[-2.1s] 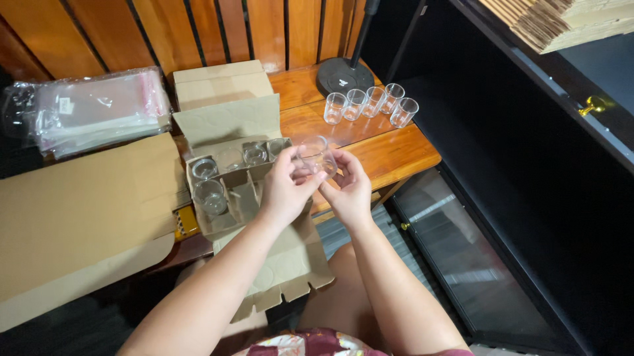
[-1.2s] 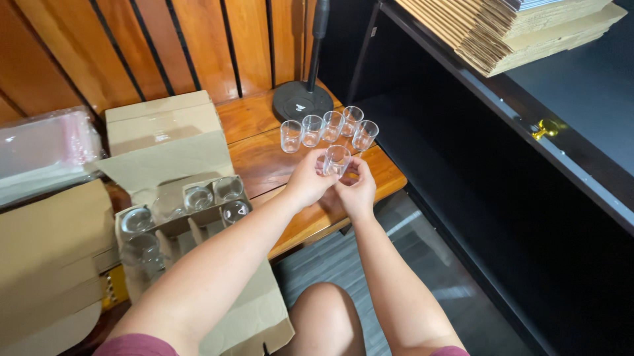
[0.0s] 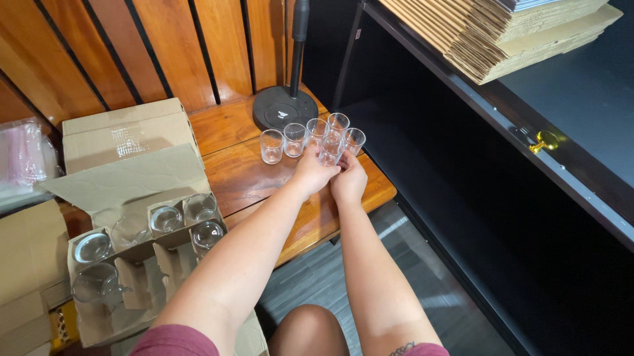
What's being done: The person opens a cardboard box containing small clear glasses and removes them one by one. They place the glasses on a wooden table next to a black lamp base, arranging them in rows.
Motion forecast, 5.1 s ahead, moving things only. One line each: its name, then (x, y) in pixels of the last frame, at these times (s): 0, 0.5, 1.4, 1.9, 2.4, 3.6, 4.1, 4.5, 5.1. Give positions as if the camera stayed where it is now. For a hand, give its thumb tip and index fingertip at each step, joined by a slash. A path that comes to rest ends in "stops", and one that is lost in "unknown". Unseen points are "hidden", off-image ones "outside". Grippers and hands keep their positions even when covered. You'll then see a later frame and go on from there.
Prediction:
left hand: (341, 170)/(320, 150) (337, 168)/(322, 150) (164, 243)/(157, 229) (193, 253)/(186, 238) (200, 253)/(190, 233) stops
right hand: (327, 167)/(340, 148) (325, 165)/(341, 152) (288, 194)/(290, 190) (211, 256)/(219, 225) (210, 254)/(222, 220) stops

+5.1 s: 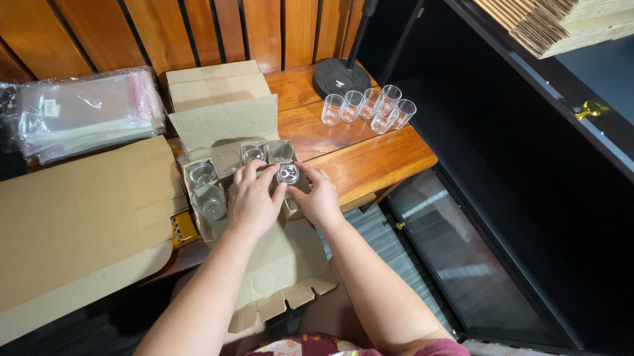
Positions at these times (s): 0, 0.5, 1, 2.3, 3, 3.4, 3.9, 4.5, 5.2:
small clear glass: (287, 175) (288, 175) (288, 175) (321, 161) (323, 162) (343, 158) (359, 143) (363, 121) (364, 121)
left hand: (284, 185)/(277, 168) (283, 184)/(277, 168) (279, 183)/(277, 168) (302, 156)/(309, 172) (328, 167)/(307, 156) (349, 172)/(332, 144) (359, 156)/(348, 138) (365, 139)/(350, 127) (369, 134)/(360, 126)
right hand: (288, 191)/(296, 163) (288, 191)/(296, 164) (285, 192)/(297, 164) (308, 172)/(332, 145) (316, 183)/(338, 153) (337, 176)/(358, 153) (353, 154)/(369, 139) (358, 135)/(369, 124) (358, 132)/(373, 126)

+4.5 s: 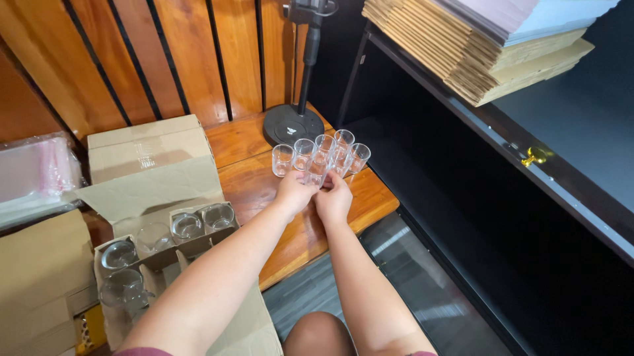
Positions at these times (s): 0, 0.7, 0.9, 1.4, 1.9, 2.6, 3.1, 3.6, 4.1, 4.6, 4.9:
left hand: (321, 188)/(305, 175) (324, 183)/(316, 174) (323, 193)/(306, 175) (187, 242)/(179, 224) (105, 324)/(91, 296) (115, 313)/(103, 284) (116, 311)/(107, 280) (118, 313)/(106, 280) (119, 312)/(107, 282) (125, 315)/(114, 283) (116, 313)/(103, 280)
right hand: (313, 186)/(324, 173) (313, 182)/(328, 174) (318, 184)/(332, 173) (299, 202)/(304, 193) (193, 263)/(200, 249) (136, 320)/(137, 277) (134, 314)/(140, 272) (133, 313)/(142, 274) (137, 316)/(146, 278) (135, 319)/(149, 281) (126, 315)/(144, 275)

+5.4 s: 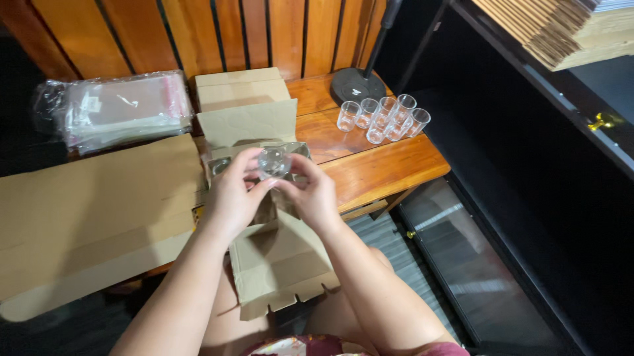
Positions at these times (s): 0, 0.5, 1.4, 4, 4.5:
small clear glass: (273, 164) (350, 148) (358, 131) stops
left hand: (272, 182)/(258, 151) (350, 163)/(340, 141) (360, 144)/(349, 130) (229, 329)/(196, 306) (255, 189)/(255, 178)
right hand: (273, 181)/(288, 153) (342, 162)/(363, 144) (353, 146)/(368, 134) (338, 142)/(338, 139) (296, 152)/(297, 140)

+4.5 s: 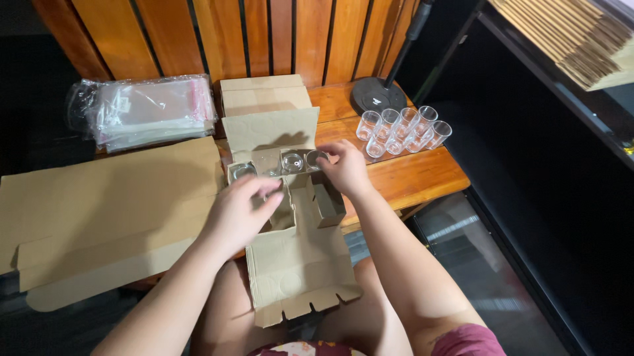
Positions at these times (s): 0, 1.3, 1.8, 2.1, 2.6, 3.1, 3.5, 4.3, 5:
small clear glass: (317, 160) (318, 160) (321, 154) (336, 146) (385, 165) (434, 174) (442, 161) (449, 151) (446, 151)
left hand: (278, 197)/(277, 186) (315, 170)/(308, 155) (319, 165)/(313, 143) (336, 157)/(328, 130) (384, 176)/(374, 150) (434, 184)/(428, 162) (439, 171)/(431, 157) (452, 164)/(440, 150) (403, 188)/(402, 175)
right hand: (317, 160)/(319, 148) (325, 173)/(323, 150) (324, 168)/(330, 141) (339, 160)/(351, 134) (377, 182)/(393, 157) (421, 183)/(442, 170) (429, 167)/(450, 158) (435, 156)/(455, 148) (417, 178)/(423, 170)

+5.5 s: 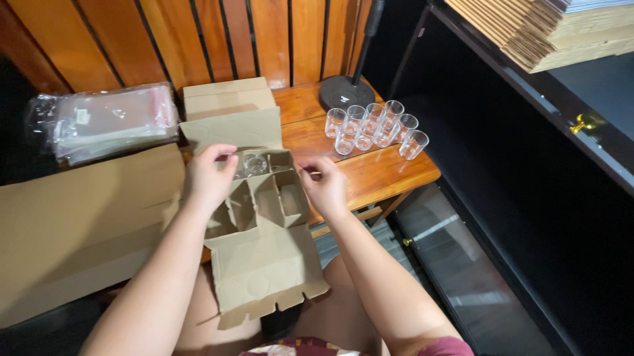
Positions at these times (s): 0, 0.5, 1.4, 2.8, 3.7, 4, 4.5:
small clear glass: (255, 165) (257, 164) (257, 165) (262, 147) (294, 150) (325, 158) (374, 165)
left hand: (235, 158)/(235, 150) (250, 164)/(251, 155) (254, 175)/(249, 157) (258, 151)/(252, 136) (299, 155)/(287, 148) (335, 173)/(316, 151) (375, 175)/(364, 159)
right hand: (303, 171)/(302, 165) (265, 171)/(265, 157) (265, 173)/(266, 156) (259, 156)/(269, 133) (292, 171)/(313, 142) (320, 175)/(341, 153) (366, 175)/(385, 162)

